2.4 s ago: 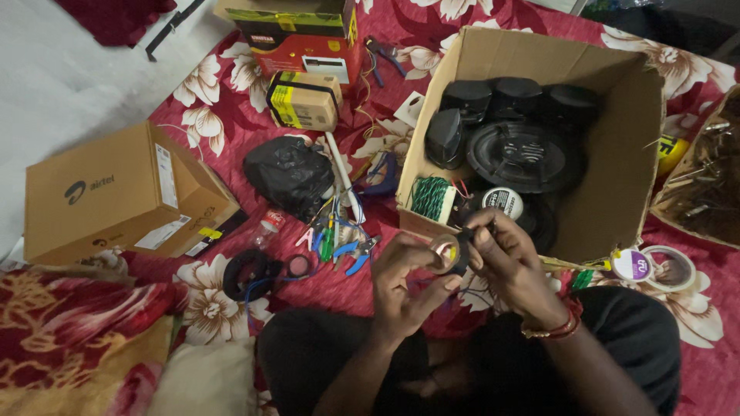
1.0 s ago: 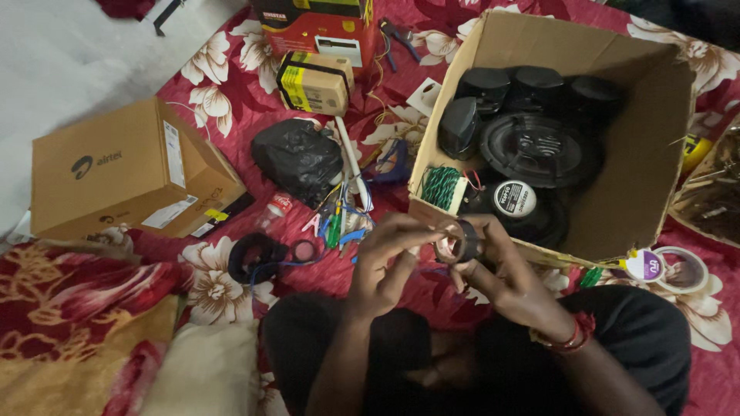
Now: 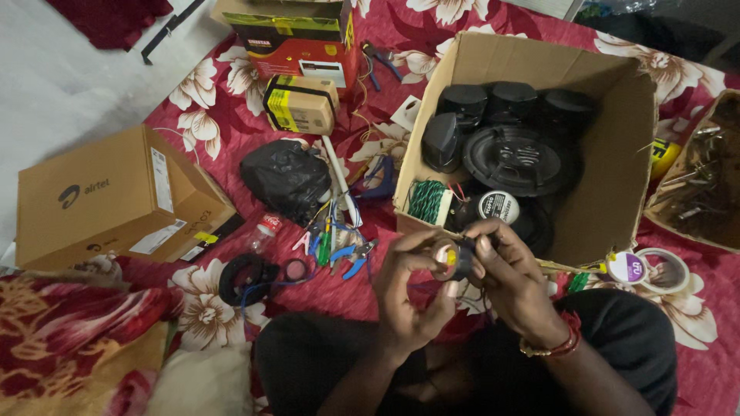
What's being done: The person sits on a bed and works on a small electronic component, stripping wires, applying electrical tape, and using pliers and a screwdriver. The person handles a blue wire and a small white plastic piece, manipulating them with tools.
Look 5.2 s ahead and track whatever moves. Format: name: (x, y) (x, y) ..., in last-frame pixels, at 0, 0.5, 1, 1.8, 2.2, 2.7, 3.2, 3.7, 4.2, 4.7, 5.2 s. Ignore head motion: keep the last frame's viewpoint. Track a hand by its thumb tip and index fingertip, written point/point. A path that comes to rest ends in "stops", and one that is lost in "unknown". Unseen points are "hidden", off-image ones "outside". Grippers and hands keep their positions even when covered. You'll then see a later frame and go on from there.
black electrical tape roll: (452, 259) (433, 262) (433, 259) (425, 260) (423, 242) (433, 242) (440, 247) (448, 265) (438, 255) (438, 233) (436, 219)
thin blue wire with black taped ends: hidden (462, 248) (460, 253) (455, 272) (452, 258) (447, 269) (465, 257) (482, 245) (461, 243) (460, 225) (459, 211)
left hand: (454, 281)/(437, 263) (455, 274)/(433, 258) (456, 264)/(436, 232) (448, 277)/(429, 264) (436, 268)/(425, 254) (426, 261)/(415, 237) (413, 275)/(425, 253) (462, 292)/(435, 270) (449, 277)/(431, 239) (457, 234)/(439, 216) (448, 214)/(439, 207)
right hand: (484, 240)/(467, 237) (459, 257)/(458, 246) (468, 241)/(463, 233) (466, 267)/(459, 265) (454, 264)/(453, 253) (451, 266)/(447, 263) (451, 255)/(450, 246) (469, 247)/(458, 244) (461, 253)/(460, 236) (461, 221)/(459, 213) (453, 207)/(456, 198)

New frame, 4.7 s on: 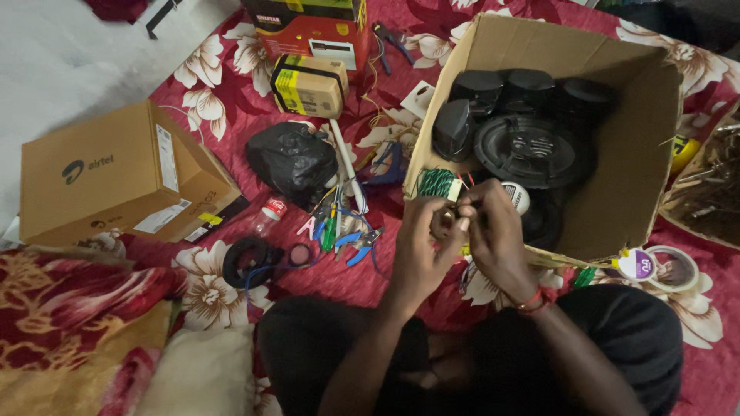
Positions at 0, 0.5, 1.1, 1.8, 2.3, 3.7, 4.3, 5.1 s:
black electrical tape roll: (446, 220) (444, 206) (414, 219) (386, 231) hidden hidden hidden hidden
thin blue wire with black taped ends: (469, 213) (468, 199) (492, 223) (483, 220) (484, 212) (473, 223) (474, 221) (485, 228)
left hand: (466, 221)/(449, 202) (456, 201)/(447, 193) (492, 274)/(485, 267) (399, 226)/(376, 186) (399, 216)/(383, 200) (472, 230)/(466, 219) (481, 230)/(484, 220) (476, 239)/(485, 227)
right hand: (470, 208)/(469, 200) (462, 194)/(465, 185) (509, 149)/(500, 152) (495, 174)/(484, 180) (493, 188)/(486, 194) (491, 218)/(470, 205) (493, 212)/(475, 210) (508, 221)/(486, 219)

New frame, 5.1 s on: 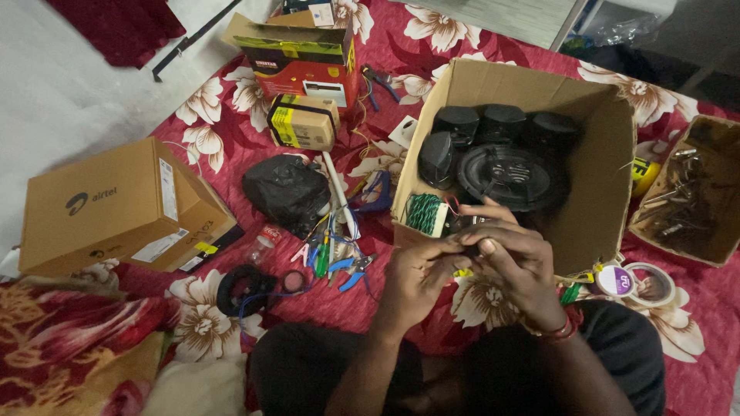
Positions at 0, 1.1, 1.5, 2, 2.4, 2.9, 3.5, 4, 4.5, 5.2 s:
thin blue wire with black taped ends: (465, 248) (459, 245) (459, 245) (457, 245) (446, 239) (445, 240) (437, 239) (433, 243) stops
left hand: (458, 260)/(465, 249) (468, 252)/(455, 245) (457, 254)/(445, 240) (440, 256)/(433, 240) (428, 240)/(430, 230) (425, 245)/(427, 228) (422, 245)/(419, 224) (428, 251)/(416, 221) (437, 254)/(432, 235) (400, 229)/(409, 236)
right hand: (484, 241)/(465, 240) (486, 232)/(467, 224) (496, 235)/(498, 204) (479, 238)/(476, 236) (466, 246)/(470, 238) (464, 250)/(472, 223) (462, 257)/(460, 253) (450, 243)/(441, 231) (452, 248)/(452, 239) (449, 245)/(450, 237)

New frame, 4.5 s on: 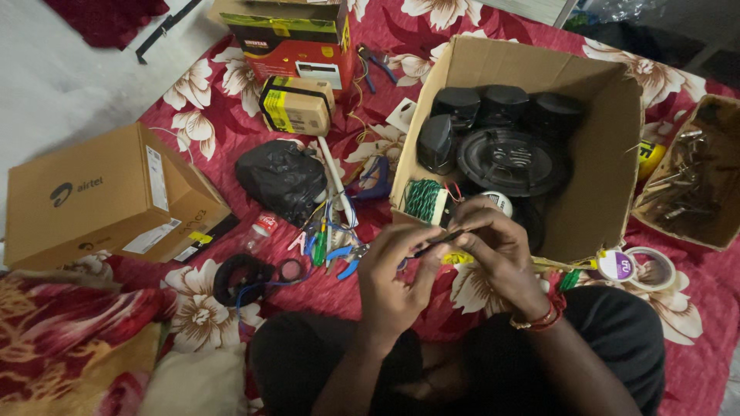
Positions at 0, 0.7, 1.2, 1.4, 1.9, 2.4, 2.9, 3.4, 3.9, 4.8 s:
thin blue wire with black taped ends: (437, 242) (436, 238) (449, 228) (448, 230) (463, 247) (454, 249) (448, 248) (452, 242) (448, 247) (458, 242)
left hand: (441, 248)/(436, 228) (402, 221)/(411, 228) (455, 240)/(445, 209) (460, 245)/(457, 222) (457, 260)/(465, 252) (454, 257)/(458, 244) (451, 255)/(435, 251) (444, 249)/(449, 239) (446, 260)/(454, 250) (454, 270)/(453, 245)
right hand: (456, 239)/(455, 231) (452, 236)/(454, 228) (456, 233)/(457, 221) (456, 231)/(459, 220) (474, 240)/(463, 242) (465, 243)/(453, 240) (463, 247)/(451, 241) (462, 239)/(452, 231) (482, 222)/(454, 212) (479, 209)/(474, 205)

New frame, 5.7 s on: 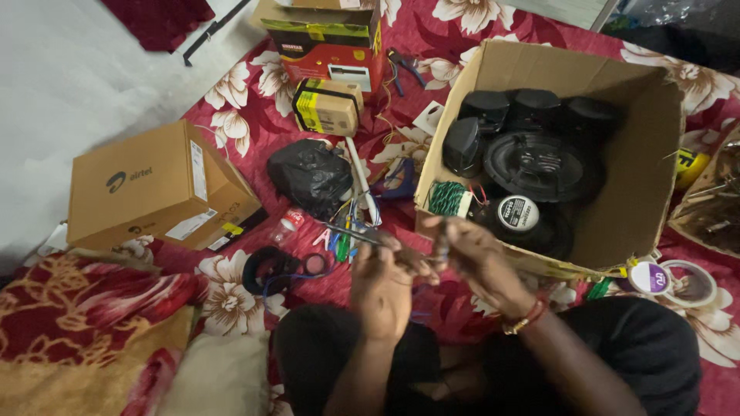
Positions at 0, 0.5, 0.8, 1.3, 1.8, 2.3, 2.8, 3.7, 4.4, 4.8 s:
thin blue wire with black taped ends: (416, 263) (437, 285) (429, 285) (439, 283) (452, 254) (463, 240) (471, 234) (433, 240) (430, 243) (437, 247)
left hand: (385, 254)/(395, 247) (395, 225)/(410, 213) (385, 226)/(391, 210) (406, 227)/(426, 236) (436, 237)/(456, 256) (451, 241)/(461, 243) (463, 249)/(470, 247) (417, 234)/(420, 226) (419, 236)/(421, 232) (428, 248)/(422, 241)
right hand: (452, 230)/(428, 233) (488, 216)/(461, 216) (487, 217)/(466, 208) (490, 214)/(477, 209) (472, 222)/(460, 212) (474, 221)/(467, 212) (482, 218)/(476, 219) (444, 244)/(439, 241) (433, 253)/(436, 240) (447, 250)/(436, 265)

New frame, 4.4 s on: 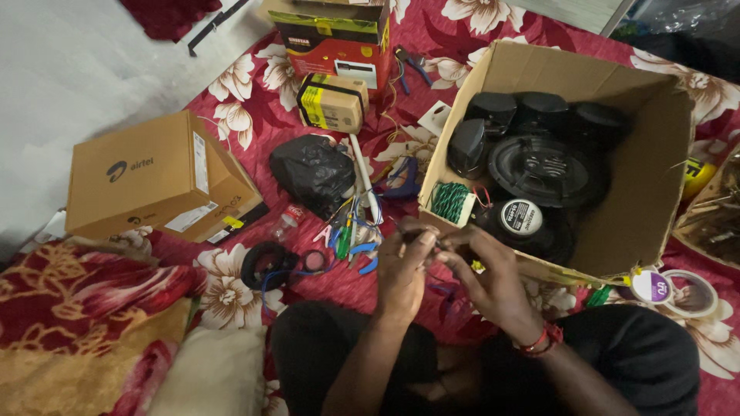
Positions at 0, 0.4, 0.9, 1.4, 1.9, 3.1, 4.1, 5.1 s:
thin blue wire with black taped ends: (438, 246) (445, 250) (444, 256) (443, 264) (436, 243) (477, 251) (442, 236) (446, 239)
blue-handled wire stripper: (367, 254) (367, 254) (367, 254) (367, 254) (367, 254) (379, 247) (387, 234) (398, 248)
left hand: (426, 239)/(429, 235) (436, 251)/(430, 243) (435, 254)/(430, 246) (438, 262)/(430, 253) (442, 248)/(424, 217) (378, 253)/(373, 236) (418, 225)/(419, 222) (426, 235)/(425, 231)
right hand: (442, 256)/(445, 243) (455, 253)/(443, 268) (454, 263)/(443, 261) (449, 268)/(444, 280) (449, 246)/(451, 237) (463, 227)/(459, 221) (461, 242)/(464, 241) (461, 248)/(460, 241)

